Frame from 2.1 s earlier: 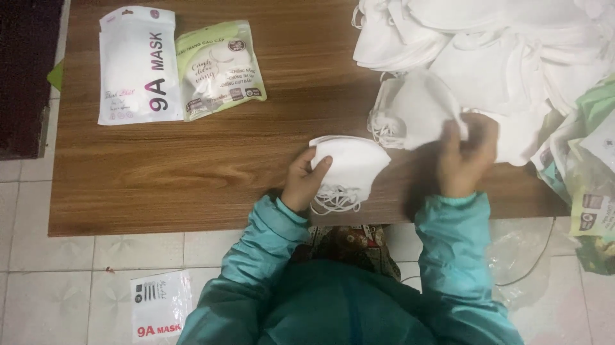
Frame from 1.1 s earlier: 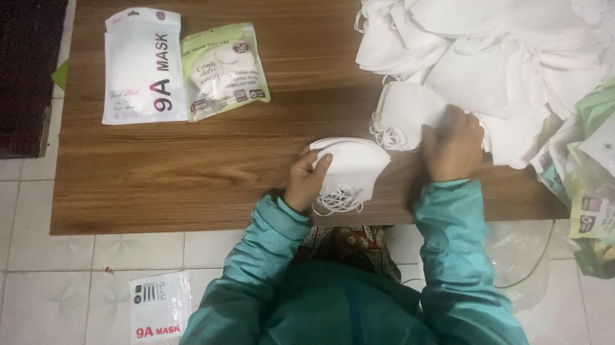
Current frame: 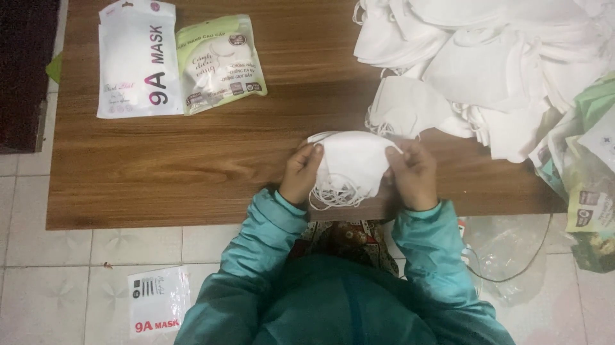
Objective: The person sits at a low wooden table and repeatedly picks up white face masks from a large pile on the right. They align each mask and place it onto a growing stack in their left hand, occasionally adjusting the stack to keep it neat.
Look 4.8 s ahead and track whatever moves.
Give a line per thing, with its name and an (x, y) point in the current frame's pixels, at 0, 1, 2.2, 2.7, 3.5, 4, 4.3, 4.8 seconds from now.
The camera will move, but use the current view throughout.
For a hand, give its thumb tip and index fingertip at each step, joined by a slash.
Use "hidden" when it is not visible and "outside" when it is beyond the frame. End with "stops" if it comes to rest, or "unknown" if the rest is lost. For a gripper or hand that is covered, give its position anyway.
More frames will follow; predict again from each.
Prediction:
white face mask: (406, 105) (403, 107) (348, 164) (349, 161) hidden hidden hidden hidden
white face mask: hidden hidden (403, 108) (403, 108) (378, 142) (349, 161) stops
left hand: (320, 147)/(330, 149) (325, 148)/(332, 146) (314, 144)/(329, 151) (325, 148)/(331, 144) (324, 148)/(330, 145) (321, 148)/(316, 127) (329, 151)/(332, 143) (331, 157)/(335, 149)
right hand: (387, 145)/(388, 144) (431, 116)/(444, 106) (374, 153)/(381, 143) (415, 128)/(439, 109) (411, 143)/(418, 136) (381, 158)/(385, 148) (371, 159)/(379, 146) (423, 125)/(443, 106)

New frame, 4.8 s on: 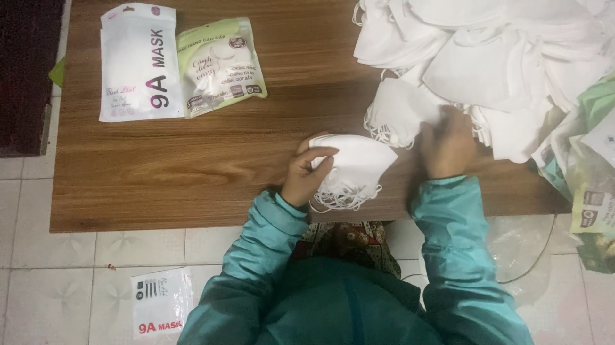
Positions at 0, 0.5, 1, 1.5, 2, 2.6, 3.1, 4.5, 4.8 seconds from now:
white face mask: (402, 109) (391, 138) (352, 162) (351, 162) hidden hidden hidden hidden hidden
white face mask: hidden hidden (398, 109) (400, 111) (387, 150) (352, 164) (353, 165) hidden hidden
white face mask: hidden hidden hidden hidden (398, 106) (398, 106) (398, 106) (359, 161) (353, 164)
left hand: (331, 159)/(336, 151) (329, 155)/(335, 150) (328, 153)/(332, 146) (330, 152)/(331, 147) (330, 152)/(331, 145) (313, 143)/(337, 145) (327, 151)/(335, 146) stops
right hand: (424, 126)/(444, 107) (428, 131)/(428, 130) (414, 121)/(433, 108) (435, 116)/(439, 114) (419, 135)/(420, 133) (375, 146)/(380, 143) (410, 128)/(436, 104) (389, 146)/(390, 143) (374, 149)/(376, 144)

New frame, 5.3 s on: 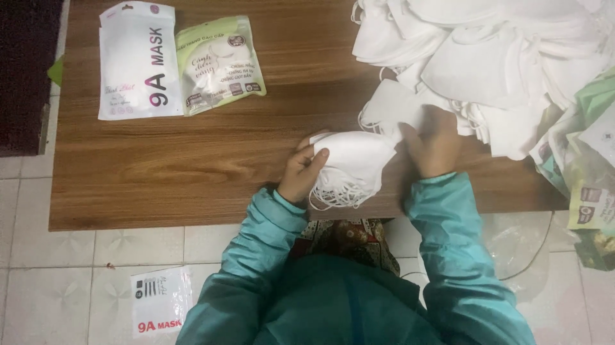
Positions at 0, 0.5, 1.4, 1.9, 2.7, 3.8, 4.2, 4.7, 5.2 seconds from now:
stack of white face masks: (350, 168) (349, 168) (348, 168) (348, 168) (348, 169) (299, 153) (336, 142) (335, 147) (333, 159)
white face mask: (392, 108) (392, 113) (352, 161) (351, 162) hidden hidden hidden hidden hidden
white face mask: hidden hidden (391, 109) (391, 109) (361, 151) (300, 144) (337, 136) (335, 141) hidden
small bunch of white face masks: hidden hidden hidden hidden hidden (364, 153) (415, 116) (404, 121) (404, 121)
white face mask: hidden hidden hidden hidden hidden hidden hidden (403, 136) (334, 155)
left hand: (326, 148)/(334, 145) (326, 150)/(334, 144) (321, 148)/(334, 144) (326, 150)/(333, 143) (324, 148)/(333, 138) (270, 137)/(279, 128) (313, 125)/(315, 121) (316, 138)/(322, 128) (320, 140)/(323, 137)
right hand: (403, 125)/(427, 105) (410, 124)/(420, 120) (387, 133)/(402, 119) (400, 127)/(429, 103) (376, 134)/(381, 130) (359, 151)/(393, 120) (415, 119)/(449, 92) (404, 136)/(421, 130) (334, 155)/(350, 134)

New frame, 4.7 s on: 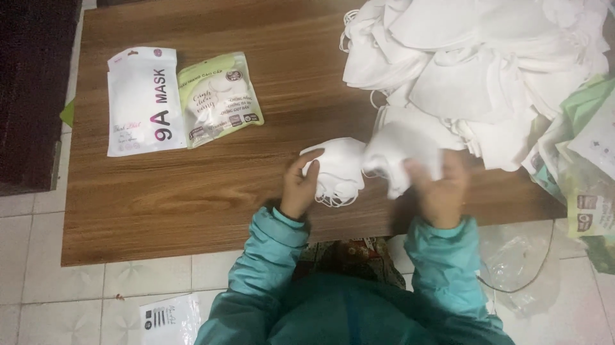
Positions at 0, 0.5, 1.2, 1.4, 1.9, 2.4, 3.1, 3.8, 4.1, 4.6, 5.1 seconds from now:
white face mask: (400, 156) (335, 176) (338, 170) (339, 171) (339, 172) hidden hidden hidden hidden hidden hidden
white face mask: hidden (407, 134) (407, 134) (407, 134) (402, 137) (340, 173) (339, 172) (339, 173) (340, 173) (329, 174) hidden
white face mask: hidden hidden hidden hidden hidden (407, 137) (407, 137) (407, 137) (403, 135) (366, 163) (331, 175)
left hand: (316, 161)/(322, 151) (321, 163)/(323, 160) (312, 161)/(317, 152) (312, 161)/(318, 153) (313, 161)/(319, 154) (312, 158)/(317, 154) (316, 158)/(318, 153) (316, 159)/(318, 153) (316, 159)/(318, 153) (315, 159)/(318, 153) (304, 153)/(319, 157)
right hand: (400, 156)/(417, 149) (335, 177)/(349, 156) (422, 138)/(432, 129) (410, 143)/(439, 119) (423, 134)/(435, 123) (344, 165)/(358, 143) (402, 150)/(438, 123) (404, 147)/(423, 138) (413, 143)/(418, 143) (380, 159)/(385, 154) (348, 165)/(352, 168)

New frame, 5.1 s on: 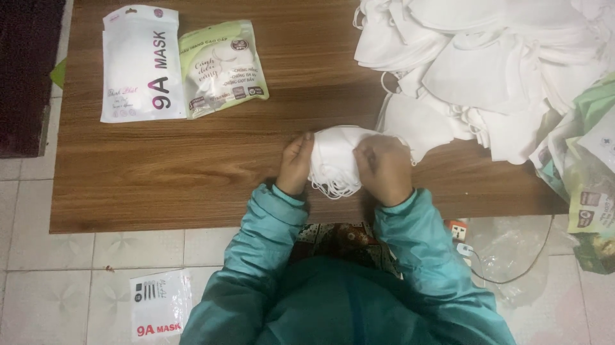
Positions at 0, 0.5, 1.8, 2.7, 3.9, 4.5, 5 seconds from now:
white face mask: hidden hidden (410, 123) (405, 124) (353, 150) (341, 154) (345, 157)
left hand: (309, 133)/(325, 138) (319, 138)/(324, 135) (322, 138)/(326, 132) (322, 138)/(326, 131) (310, 136)/(327, 141) (299, 134)/(324, 142) (327, 138)/(329, 132)
right hand: (355, 148)/(359, 151) (419, 126)/(427, 119) (430, 135)/(442, 125) (432, 130)/(441, 129) (376, 147)/(381, 143) (366, 142)/(368, 137) (428, 122)/(439, 116)

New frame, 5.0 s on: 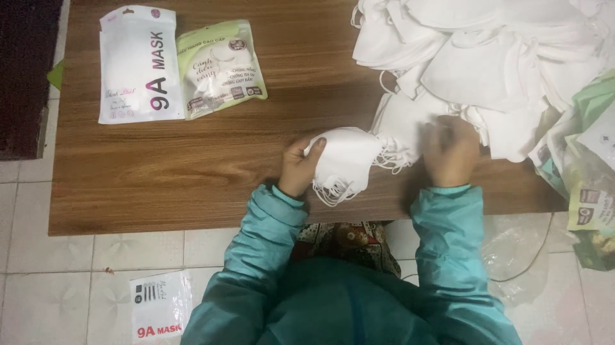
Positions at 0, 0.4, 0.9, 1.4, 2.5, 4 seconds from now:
white face mask: (406, 122) (406, 122) (404, 124) (404, 135) (340, 161) (330, 159)
white face mask: hidden hidden hidden hidden (412, 122) (384, 148)
right hand: (427, 123)/(438, 116) (411, 135)/(444, 117) (427, 132)/(439, 126) (439, 122)/(444, 119) (359, 143)/(363, 137) (416, 135)/(428, 125)

